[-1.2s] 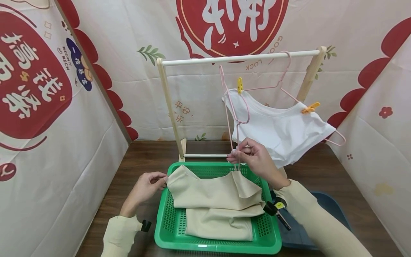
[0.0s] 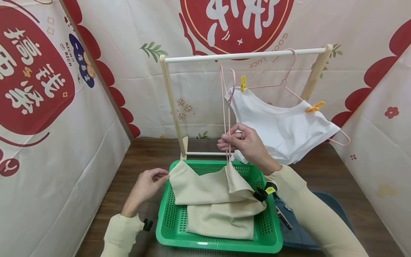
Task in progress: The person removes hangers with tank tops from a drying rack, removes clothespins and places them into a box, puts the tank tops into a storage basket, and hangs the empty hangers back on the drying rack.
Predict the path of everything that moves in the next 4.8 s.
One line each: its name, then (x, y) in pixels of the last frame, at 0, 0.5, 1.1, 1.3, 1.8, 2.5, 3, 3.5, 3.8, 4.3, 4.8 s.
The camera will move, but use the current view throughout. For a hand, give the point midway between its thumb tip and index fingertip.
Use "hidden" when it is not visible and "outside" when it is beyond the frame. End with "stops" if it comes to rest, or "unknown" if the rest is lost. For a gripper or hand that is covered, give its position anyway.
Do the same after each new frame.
pink hanger: (227, 117) (225, 117) (224, 118) (223, 118) (222, 121) (223, 121) (223, 122) (222, 124) (223, 123) (224, 120) (222, 115)
left hand: (176, 176) (200, 174) (231, 175) (234, 178) (232, 185) (227, 194) (220, 197) (202, 188) (188, 178) (172, 173) (175, 175)
right hand: (231, 137) (229, 137) (225, 137) (225, 137) (224, 137) (226, 135) (225, 134) (224, 133) (225, 131) (226, 126) (224, 120)

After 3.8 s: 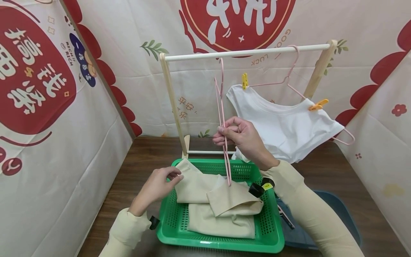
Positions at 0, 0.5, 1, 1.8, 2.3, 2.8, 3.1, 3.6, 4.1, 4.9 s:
pink hanger: (223, 122) (223, 119) (221, 114) (219, 111) (217, 112) (216, 114) (220, 113) (223, 113) (217, 107) (217, 107)
left hand: (189, 177) (173, 172) (177, 174) (180, 175) stops
right hand: (226, 130) (226, 125) (224, 119) (221, 113) (219, 114) (220, 114) (226, 114) (237, 115) (267, 108) (332, 100)

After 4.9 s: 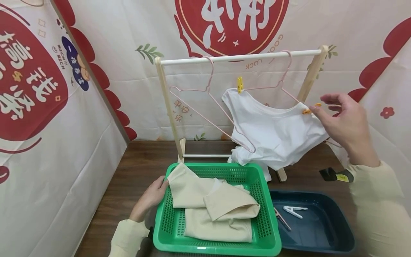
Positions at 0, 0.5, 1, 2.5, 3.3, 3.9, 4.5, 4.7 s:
pink hanger: (280, 86) (281, 86) (281, 86) (281, 77) (285, 76) (289, 79) (295, 81) (297, 80)
white tank top: (276, 133) (279, 134) (280, 135) (271, 131) (271, 131) (271, 135) (273, 140) (273, 141)
yellow clothespin: (240, 84) (241, 85) (241, 85) (237, 77) (236, 75) (232, 79) (230, 82) (229, 82)
orange clothespin: (310, 110) (313, 108) (312, 110) (315, 103) (321, 103) (329, 110) (340, 114) (343, 114)
right hand: (324, 102) (317, 121) (317, 122) (325, 116) (330, 117) (338, 123) (350, 126) (349, 126)

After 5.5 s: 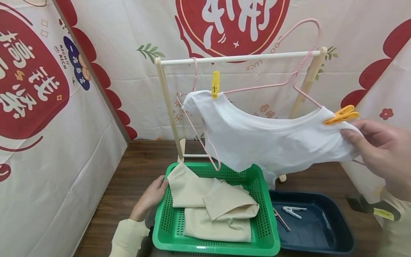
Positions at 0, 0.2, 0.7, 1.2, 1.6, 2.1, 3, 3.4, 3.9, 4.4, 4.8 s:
pink hanger: (293, 81) (287, 81) (282, 77) (288, 69) (299, 60) (313, 52) (296, 69) (296, 77) (290, 85) (290, 91) (292, 94)
white tank top: (266, 143) (262, 143) (252, 143) (248, 142) (245, 142) (236, 147) (239, 154) (245, 158) (250, 158) (254, 160) (256, 160)
yellow clothespin: (216, 84) (209, 86) (197, 83) (192, 73) (187, 62) (181, 47) (200, 61) (214, 66) (218, 75) (227, 79) (232, 81)
orange clothespin: (342, 116) (337, 116) (332, 114) (340, 113) (350, 111) (363, 111) (338, 117) (333, 122) (325, 126) (322, 130) (320, 131)
left hand: (176, 179) (176, 179) (176, 180) (176, 179) (176, 179) (175, 179) (181, 176) (189, 180) (197, 179) (203, 181) (208, 183)
right hand: (345, 132) (342, 133) (337, 131) (342, 131) (348, 129) (354, 130) (339, 134) (334, 138) (328, 139) (326, 142) (324, 144)

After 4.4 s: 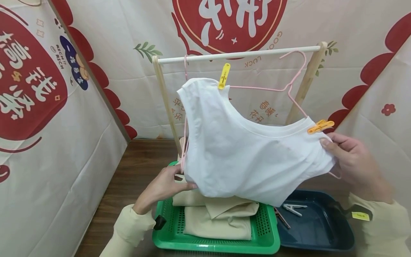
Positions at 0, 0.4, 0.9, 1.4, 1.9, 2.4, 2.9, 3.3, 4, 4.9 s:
pink hanger: (289, 88) (290, 91) (289, 99) (283, 109) (277, 111) (275, 111) (272, 112) (266, 120) (254, 131) (245, 138)
white tank top: (252, 158) (254, 159) (254, 163) (253, 164) (250, 164) (244, 163) (240, 164) (235, 172) (227, 184) (232, 190)
yellow clothespin: (224, 76) (230, 78) (236, 88) (233, 100) (229, 102) (226, 102) (223, 103) (217, 113) (203, 130) (199, 141)
orange clothespin: (320, 127) (319, 129) (316, 134) (310, 138) (305, 139) (302, 139) (300, 140) (297, 147) (287, 155) (277, 159)
left hand: (201, 179) (206, 181) (201, 180) (200, 171) (197, 164) (191, 150) (186, 158) (183, 169) (168, 177) (193, 182)
right hand: (325, 140) (323, 142) (322, 146) (317, 150) (312, 150) (309, 150) (308, 151) (305, 158) (297, 166) (288, 170)

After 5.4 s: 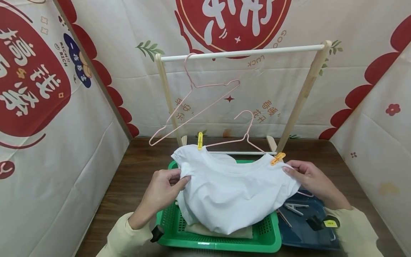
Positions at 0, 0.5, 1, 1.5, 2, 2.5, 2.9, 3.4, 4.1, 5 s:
pink hanger: (247, 138) (241, 143) (238, 146) (237, 145) (236, 145) (234, 146) (233, 147) stops
white tank top: (234, 191) (231, 195) (229, 197) stops
yellow clothespin: (200, 141) (197, 148) (195, 151) (193, 152) (193, 151) (190, 153) (188, 157) (187, 160) stops
orange clothespin: (277, 158) (273, 161) (269, 163) (268, 163) (268, 162) (267, 162) (266, 163) (265, 164) (264, 163) (262, 161)
left hand: (196, 181) (190, 190) (191, 194) (192, 190) (191, 169) (192, 153) (194, 151) (197, 156) (195, 161) (194, 160)
right hand: (288, 170) (284, 172) (280, 174) (279, 174) (279, 172) (279, 172) (279, 173) (277, 174) (277, 173) (275, 170)

